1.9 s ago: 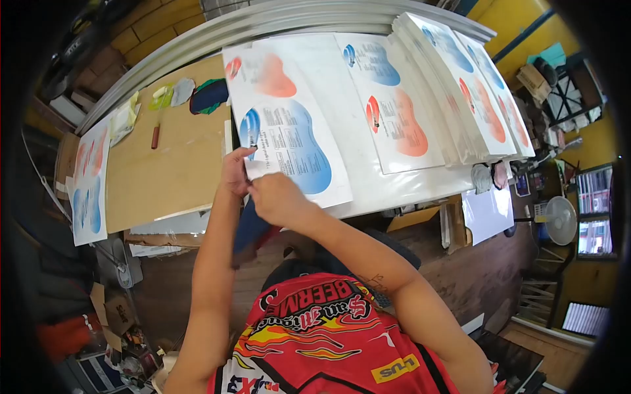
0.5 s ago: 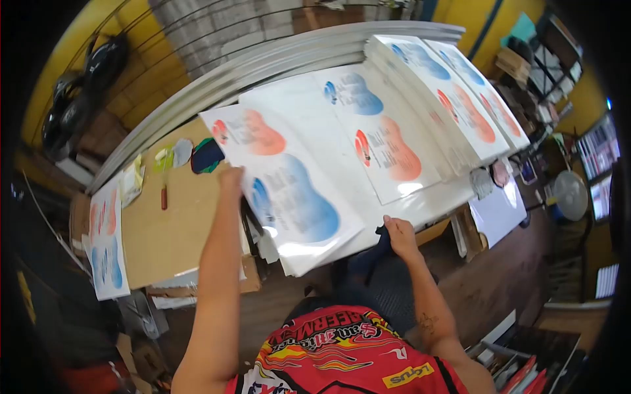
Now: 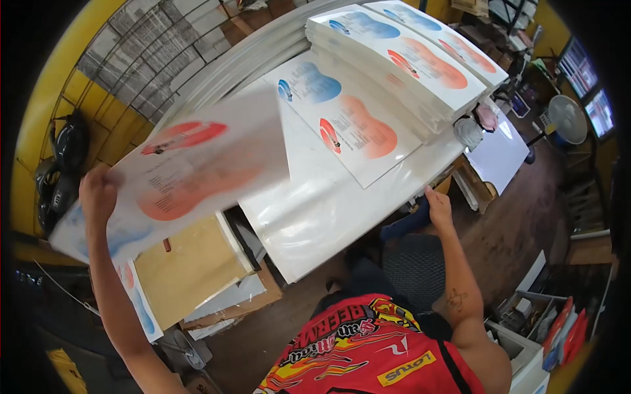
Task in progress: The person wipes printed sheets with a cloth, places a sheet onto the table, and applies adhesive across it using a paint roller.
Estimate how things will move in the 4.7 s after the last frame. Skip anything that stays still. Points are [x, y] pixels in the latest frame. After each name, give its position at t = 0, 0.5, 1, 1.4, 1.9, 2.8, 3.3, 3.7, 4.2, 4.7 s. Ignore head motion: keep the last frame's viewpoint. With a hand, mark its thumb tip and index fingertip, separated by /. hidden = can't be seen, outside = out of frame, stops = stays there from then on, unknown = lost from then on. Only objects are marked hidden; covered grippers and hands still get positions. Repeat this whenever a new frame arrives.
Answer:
narrow glossy sheet with one blue and one red print: [173, 187] [263, 187] [268, 178] [268, 178] [268, 178] [268, 178] [268, 178] [268, 178] [270, 185] [270, 175]
dark navy and maroon wiping cloth: [407, 221] [401, 206] [291, 200] [263, 134] [256, 164] [263, 99] [263, 112] [311, 223] [339, 213] [306, 179]
left hand: [105, 184]/[108, 178] [278, 153]/[280, 155] [276, 220]/[259, 203] [277, 217]/[262, 206] [280, 220]/[262, 207] [278, 219]/[263, 207] [276, 218]/[261, 206] [276, 216]/[259, 204] [246, 237]/[243, 239] [256, 228]/[236, 221]
right hand: [427, 187]/[424, 202] [408, 169]/[412, 186] [278, 217]/[281, 207] [253, 133]/[257, 133] [253, 173]/[256, 173] [254, 103]/[259, 99] [253, 114]/[257, 114] [300, 235]/[304, 233] [348, 186]/[338, 194] [327, 193]/[313, 186]

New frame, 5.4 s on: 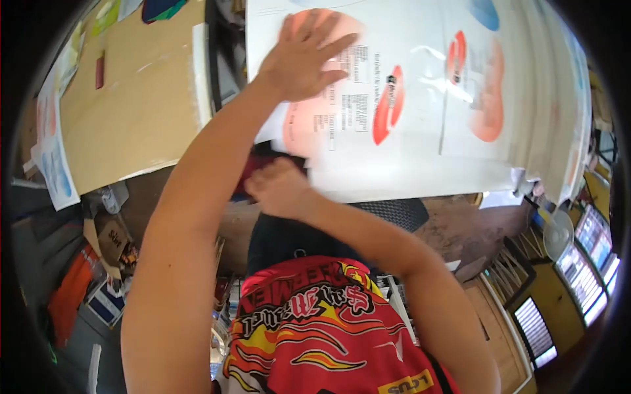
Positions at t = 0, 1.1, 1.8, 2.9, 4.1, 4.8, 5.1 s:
narrow glossy sheet with one blue and one red print: [330, 44] [330, 44] [330, 44] [330, 44] [356, 14] [361, 21] [361, 21]
dark navy and maroon wiping cloth: [266, 172] [394, 109] outside outside [390, 204] [290, 22] [301, 15]
left hand: [344, 71]/[355, 37] [339, 70]/[344, 24] [340, 68]/[327, 19] [337, 67]/[324, 10] [288, 97]/[228, 61] [299, 173]/[257, 134] [295, 169]/[241, 131]
right hand: [258, 194]/[258, 190] [369, 114]/[378, 109] outside outside [401, 188]/[404, 187] [283, 38]/[290, 29] [287, 22]/[299, 14]

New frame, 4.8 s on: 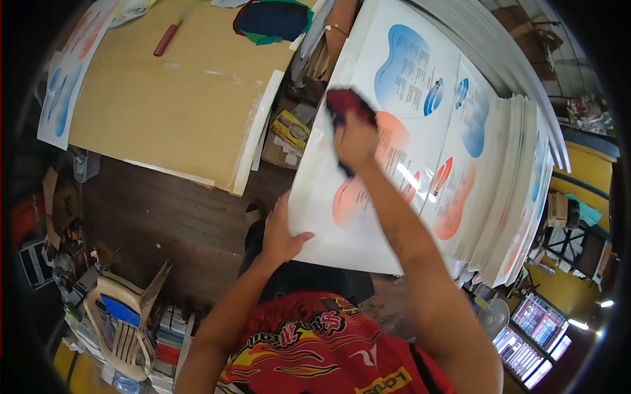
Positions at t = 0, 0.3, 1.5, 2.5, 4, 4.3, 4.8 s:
narrow glossy sheet with one blue and one red print: [389, 128] [389, 128] [389, 128] [389, 128] [382, 121] [409, 141] [478, 154]
dark navy and maroon wiping cloth: [350, 118] [360, 117] [430, 68] [393, 230] [385, 216] [399, 213] [393, 221]
left hand: [311, 235]/[290, 193] [310, 232]/[281, 185] [332, 220]/[320, 179] [331, 223]/[326, 177] [322, 230]/[295, 212] [340, 251]/[332, 233] [515, 297]/[505, 291]
right hand: [340, 128]/[347, 123] [349, 117]/[358, 114] [422, 58]/[426, 57] [382, 240]/[387, 238] [404, 222]/[403, 222] [424, 223]/[416, 218] [445, 306]/[475, 273]

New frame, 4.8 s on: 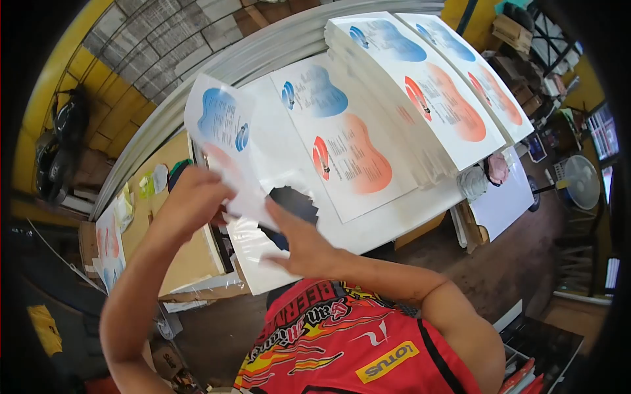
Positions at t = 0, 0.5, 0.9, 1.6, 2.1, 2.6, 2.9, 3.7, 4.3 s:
narrow glossy sheet with one blue and one red print: [227, 153] [255, 108] [254, 106] [301, 120] [317, 157] [336, 134] [339, 135] [330, 122] [331, 128]
left hand: [231, 192]/[234, 197] [218, 141]/[230, 142] [229, 160]/[261, 153] [294, 239]/[306, 243] [287, 179]/[286, 170] [310, 141]/[304, 131] [311, 146]/[298, 132] [312, 128]/[302, 135] [304, 139]/[297, 140]
right hand: [271, 245]/[272, 203] [273, 140]/[280, 147] [273, 125]/[273, 127] [338, 119]/[334, 129] [387, 218]/[386, 208] [377, 199]/[380, 205] [382, 200]/[389, 206] [394, 176]/[400, 185] [397, 193]/[399, 195]

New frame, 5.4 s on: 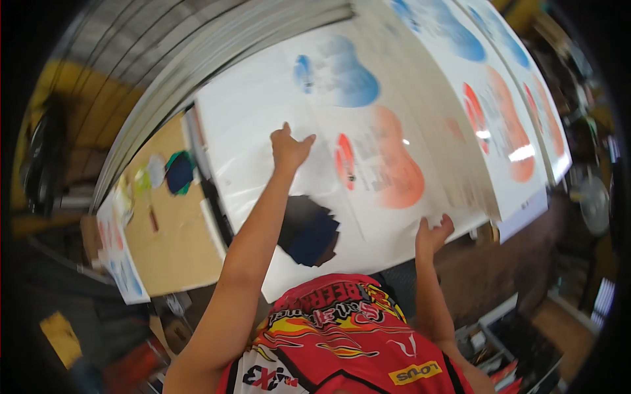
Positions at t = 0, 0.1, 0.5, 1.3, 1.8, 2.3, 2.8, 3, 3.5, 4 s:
dark navy and maroon wiping cloth: [308, 230] [308, 230] [299, 229] [148, 212] [173, 174] stops
wide sheet with two blue and two red prints: [118, 254] [118, 254] [118, 254] [118, 254] [118, 254] [118, 254] [122, 259] [120, 255] [73, 304] [88, 299]
left hand: [310, 135]/[291, 124] [273, 166]/[267, 158] [268, 333]/[268, 331] [227, 356]/[229, 355] [208, 363]/[211, 362] [143, 300]/[136, 289] [125, 294]/[122, 285] [120, 296]/[118, 292] [74, 357]/[71, 355] [90, 358]/[85, 351]
right hand: [425, 219]/[444, 216] [385, 229]/[395, 215] [299, 241]/[294, 232] [143, 243]/[148, 233] [153, 216]/[157, 209] [149, 261]/[141, 253] [180, 326]/[177, 319] [168, 321]/[164, 315] [82, 342]/[71, 340] [94, 370]/[88, 362]

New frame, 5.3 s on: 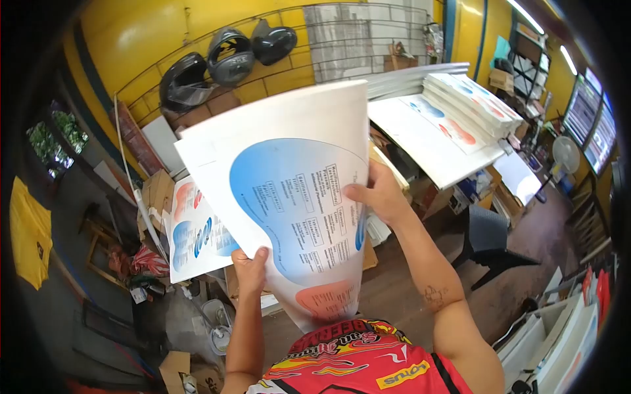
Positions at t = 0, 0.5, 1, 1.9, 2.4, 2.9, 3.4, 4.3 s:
wide sheet with two blue and two red prints: [296, 202] [301, 209] [293, 215] [254, 214] [202, 219] [187, 298] [198, 277] [218, 290]
left hand: [264, 249]/[260, 241] [258, 235]/[221, 221] [155, 122]/[147, 104] [221, 150]/[229, 126] [113, 129]/[119, 96] unknown
right hand: [343, 191]/[338, 163] [357, 181]/[353, 172] [343, 192]/[341, 181] [327, 227]/[324, 217] [318, 249]/[314, 241] [323, 288]/[323, 286] [343, 210]/[344, 212] [288, 223]/[269, 233]

